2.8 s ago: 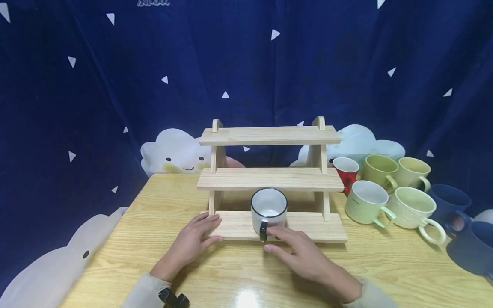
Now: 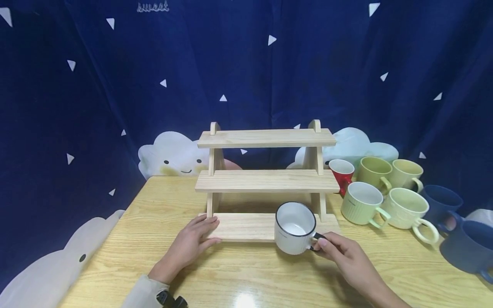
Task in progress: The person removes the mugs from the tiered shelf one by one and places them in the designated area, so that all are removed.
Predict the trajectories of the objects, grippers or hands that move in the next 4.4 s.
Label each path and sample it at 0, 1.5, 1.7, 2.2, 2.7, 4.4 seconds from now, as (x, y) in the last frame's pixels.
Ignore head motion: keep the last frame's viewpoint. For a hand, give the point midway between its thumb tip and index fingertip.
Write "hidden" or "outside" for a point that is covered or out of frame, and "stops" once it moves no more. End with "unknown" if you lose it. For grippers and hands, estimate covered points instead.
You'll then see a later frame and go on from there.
white mug with black rim and handle: (294, 228) (357, 228) (370, 231) (405, 236) (426, 243) (432, 246)
right hand: (318, 243) (385, 251) (397, 255) (428, 261) (452, 266) unknown

